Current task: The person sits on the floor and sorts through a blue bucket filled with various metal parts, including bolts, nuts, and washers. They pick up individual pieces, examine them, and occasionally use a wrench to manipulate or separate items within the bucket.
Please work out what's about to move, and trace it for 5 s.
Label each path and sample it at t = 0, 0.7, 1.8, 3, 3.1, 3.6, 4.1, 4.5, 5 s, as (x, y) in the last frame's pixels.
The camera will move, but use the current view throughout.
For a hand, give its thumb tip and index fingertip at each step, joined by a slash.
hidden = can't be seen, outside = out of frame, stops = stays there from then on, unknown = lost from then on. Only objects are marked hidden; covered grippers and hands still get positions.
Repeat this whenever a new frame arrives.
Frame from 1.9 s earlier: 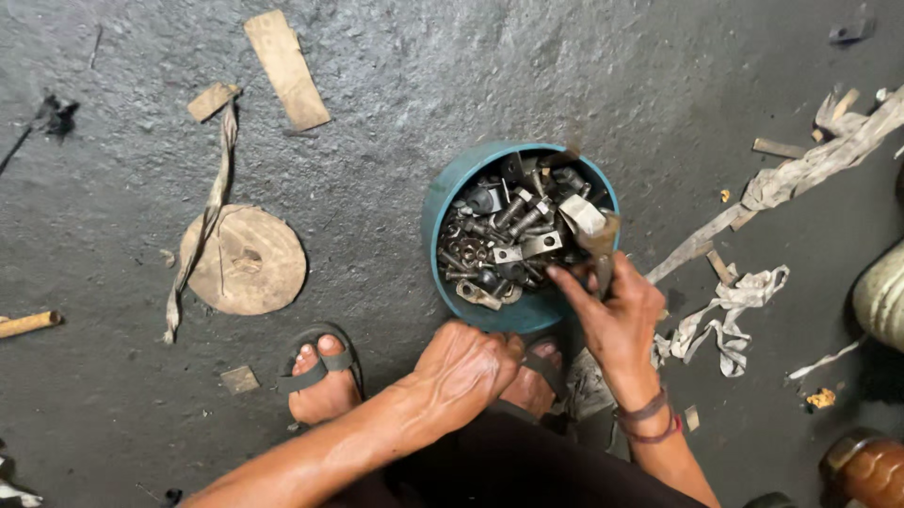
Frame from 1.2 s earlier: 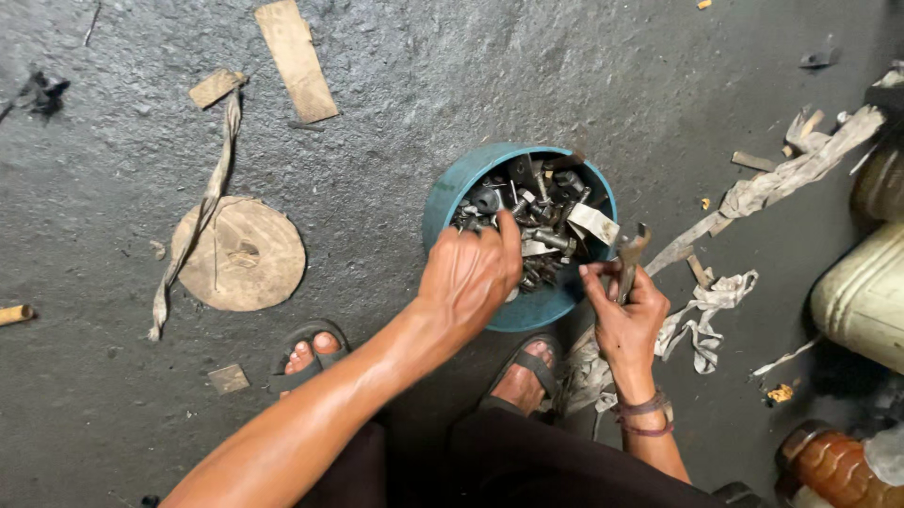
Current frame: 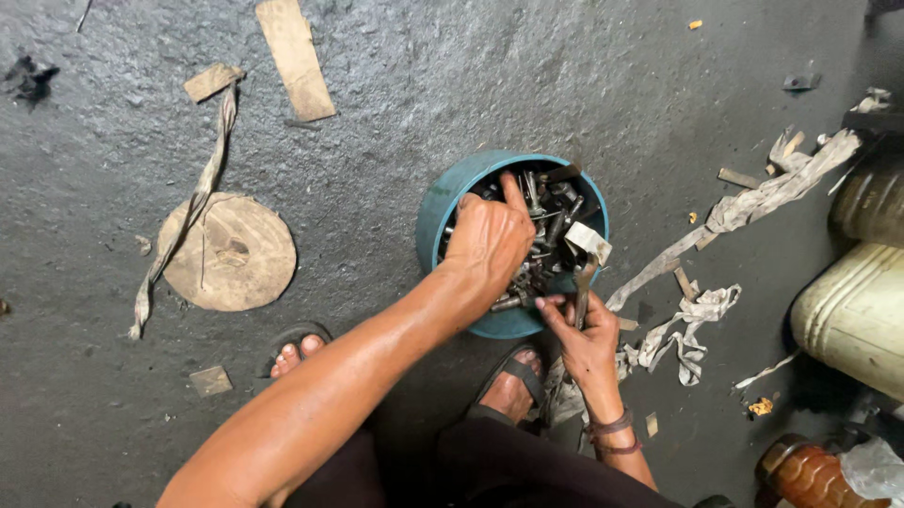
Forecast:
open-end wrench: (582, 296) (516, 223) (604, 307) (595, 312) (589, 311) (586, 313) (595, 311) (637, 270) (625, 276)
left hand: (505, 232)/(505, 190) (488, 320)/(483, 285) (496, 252)/(488, 256) (519, 295)/(528, 285) (520, 304)/(532, 294) (501, 339)/(503, 321) (481, 286)/(474, 282) (439, 272)/(411, 279) (440, 248)/(417, 262)
right hand: (541, 301)/(558, 310) (507, 228)/(516, 211) (563, 303)/(572, 306) (546, 325)/(581, 341) (538, 325)/(575, 339) (543, 319)/(561, 327) (551, 309)/(568, 317) (592, 265)/(620, 285) (583, 278)/(606, 296)

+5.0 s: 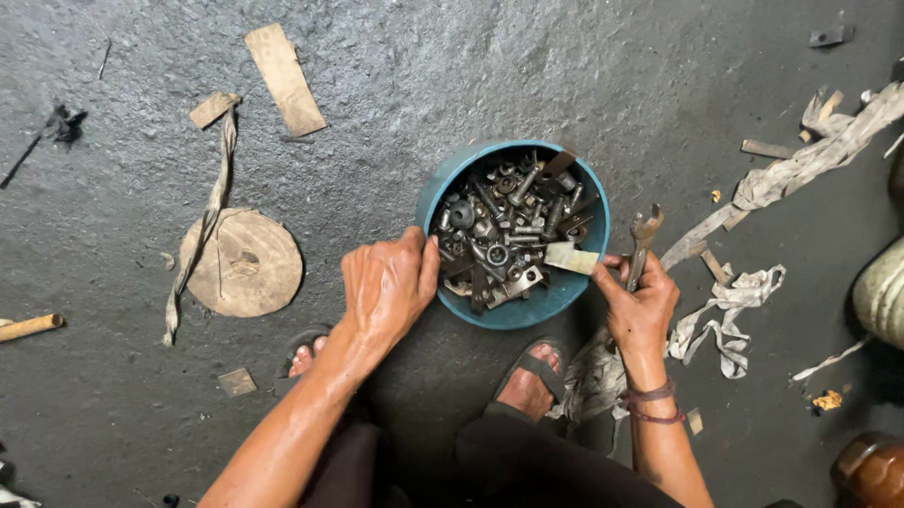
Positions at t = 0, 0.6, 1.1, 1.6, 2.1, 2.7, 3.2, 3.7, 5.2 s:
open-end wrench: (640, 257) (650, 279) (638, 282) (565, 310) (547, 310) (634, 262) (627, 254) (638, 272) (551, 310)
large rusty nut: hidden hidden hidden (500, 280) (511, 302) hidden hidden hidden hidden
left hand: (436, 238)/(416, 254) (501, 190)/(466, 191) (498, 186)/(471, 185) (482, 279)/(506, 277) (497, 305)/(508, 303) (433, 220)/(404, 233) (439, 256)/(416, 272) (479, 236)/(477, 239) (519, 310)/(524, 303)
right hand: (596, 262)/(621, 279) (605, 274)/(622, 297) (592, 283)/(612, 303) (575, 312)/(582, 329) (555, 316)/(576, 324) (590, 264)/(625, 292) (590, 247)/(615, 259) (594, 269)/(607, 279) (560, 312)/(575, 324)

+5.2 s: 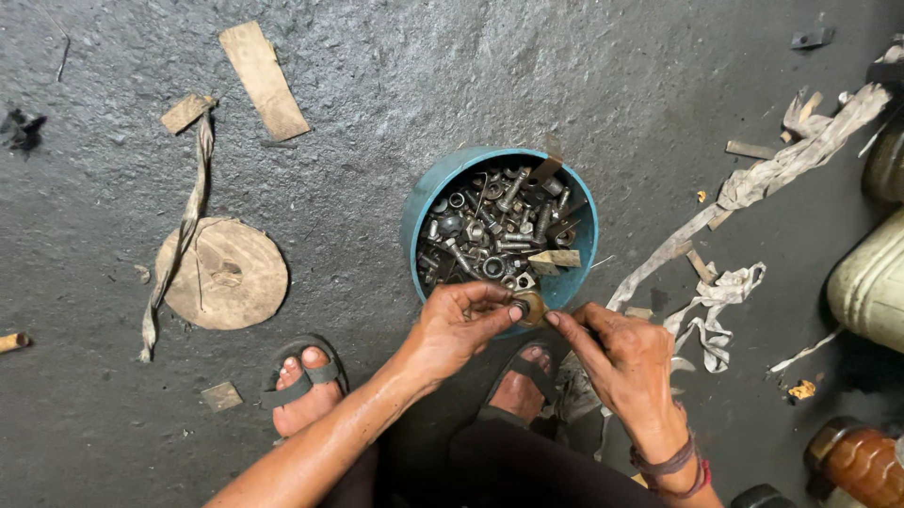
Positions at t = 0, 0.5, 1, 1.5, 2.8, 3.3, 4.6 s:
open-end wrench: (548, 316) (538, 317) (552, 303) (563, 306) (537, 295) (803, 234) hidden
left hand: (515, 315)/(519, 307) (491, 303)/(496, 295) (471, 264)/(474, 270) (473, 218)/(457, 224) (501, 288)/(498, 280) unknown
right hand: (557, 318)/(572, 329) (540, 321)/(551, 331) (560, 307)/(564, 326) (571, 311)/(572, 334) (537, 303)/(560, 309) (843, 249)/(840, 259) unknown

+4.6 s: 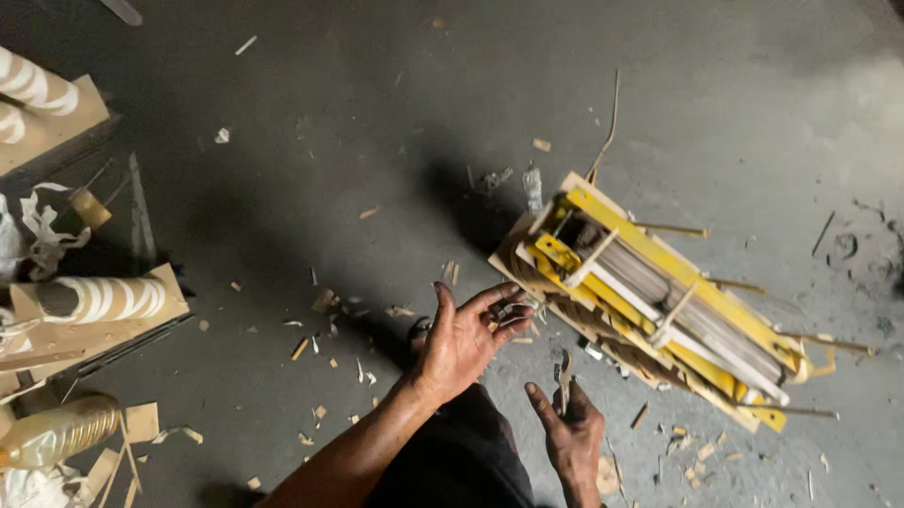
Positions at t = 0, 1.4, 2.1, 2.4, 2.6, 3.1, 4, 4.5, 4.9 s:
open-end wrench: (565, 385) outside outside outside outside outside outside outside outside
steel hex nut: (493, 319) outside outside outside outside hidden hidden hidden hidden
left hand: (438, 286)/(516, 288) outside outside outside outside outside outside outside outside
right hand: (532, 388)/(553, 408) outside outside outside outside outside outside outside outside

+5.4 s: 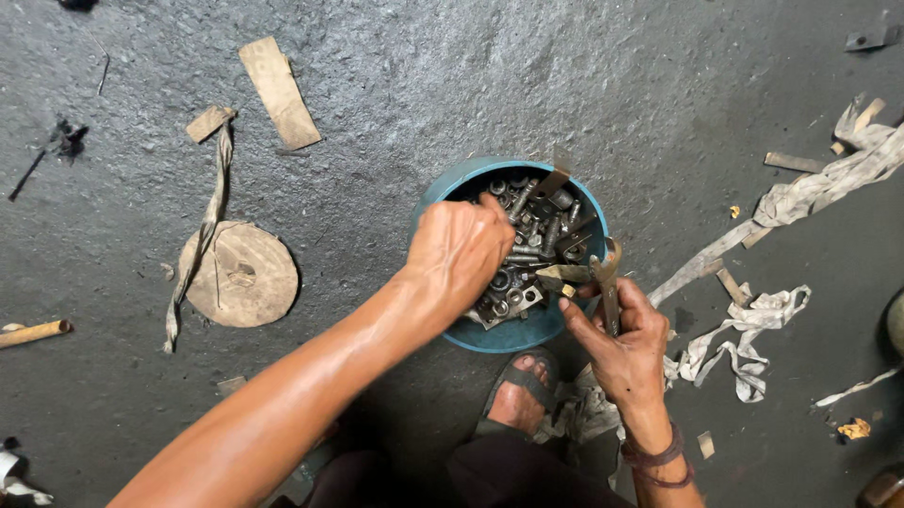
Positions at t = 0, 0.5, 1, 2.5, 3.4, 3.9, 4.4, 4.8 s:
open-end wrench: (609, 292) (610, 302) (599, 299) (639, 304) (643, 309) (647, 313) (645, 316) (636, 313)
brass-colored hex nut: (568, 291) (568, 297) (557, 299) (592, 303) (597, 306) (601, 310) (599, 313) (590, 312)
left hand: (485, 232)/(485, 200) (489, 213)/(482, 214) (477, 302)/(474, 298) (511, 270)/(525, 215) (565, 218)/(563, 188) (492, 308)/(501, 273) (526, 208)/(538, 187) (499, 232)/(498, 240)
right hand: (566, 305)/(581, 294) (567, 312)/(583, 305) (557, 313)/(573, 303) (590, 319)/(606, 309) (595, 324)/(612, 315) (599, 328)/(614, 319) (597, 330)/(612, 320) (588, 328)/(605, 316)

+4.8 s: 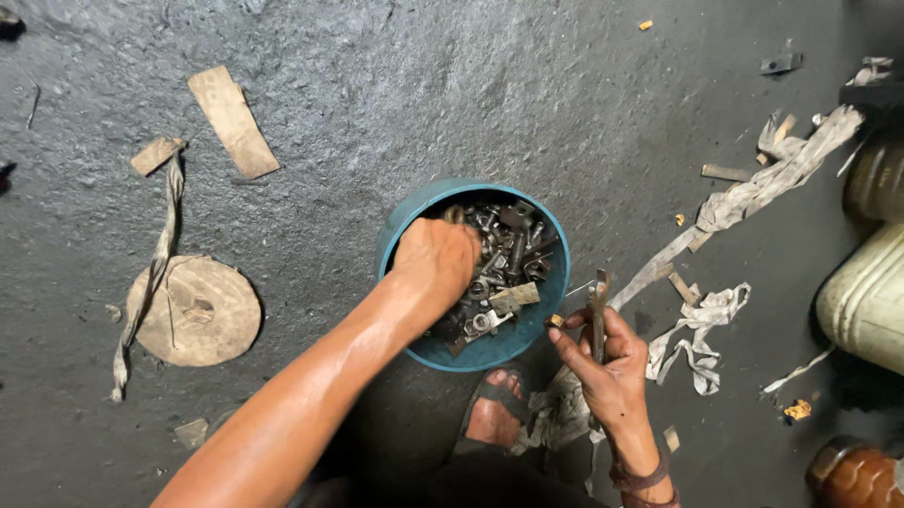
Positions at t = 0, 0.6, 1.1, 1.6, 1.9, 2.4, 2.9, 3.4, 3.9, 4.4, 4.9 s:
open-end wrench: (597, 320) (573, 326) (579, 331) (585, 326) (592, 321) (588, 326) (575, 335) (573, 336) (572, 335) (574, 334) (580, 330)
brass-colored hex nut: (555, 322) (533, 329) (540, 332) (544, 326) (553, 323) (546, 326) (534, 336) (532, 338) (533, 337) (534, 336) (539, 332)
left hand: (463, 249)/(463, 257) (436, 334)/(434, 331) (457, 260)/(464, 213) (466, 258)/(480, 217) (494, 238)/(503, 215) (478, 281)/(477, 282) (429, 326)/(429, 314) (420, 285)/(443, 238) (464, 266)/(467, 246) (457, 275)/(450, 284) (456, 197)/(416, 207)
right hand: (555, 337)/(569, 325) (535, 344)/(548, 332) (540, 347)/(553, 334) (545, 341)/(557, 327) (551, 340)/(566, 329) (547, 342)/(561, 330) (535, 351)/(549, 338) (535, 353)/(547, 340) (534, 352)/(548, 339) stops

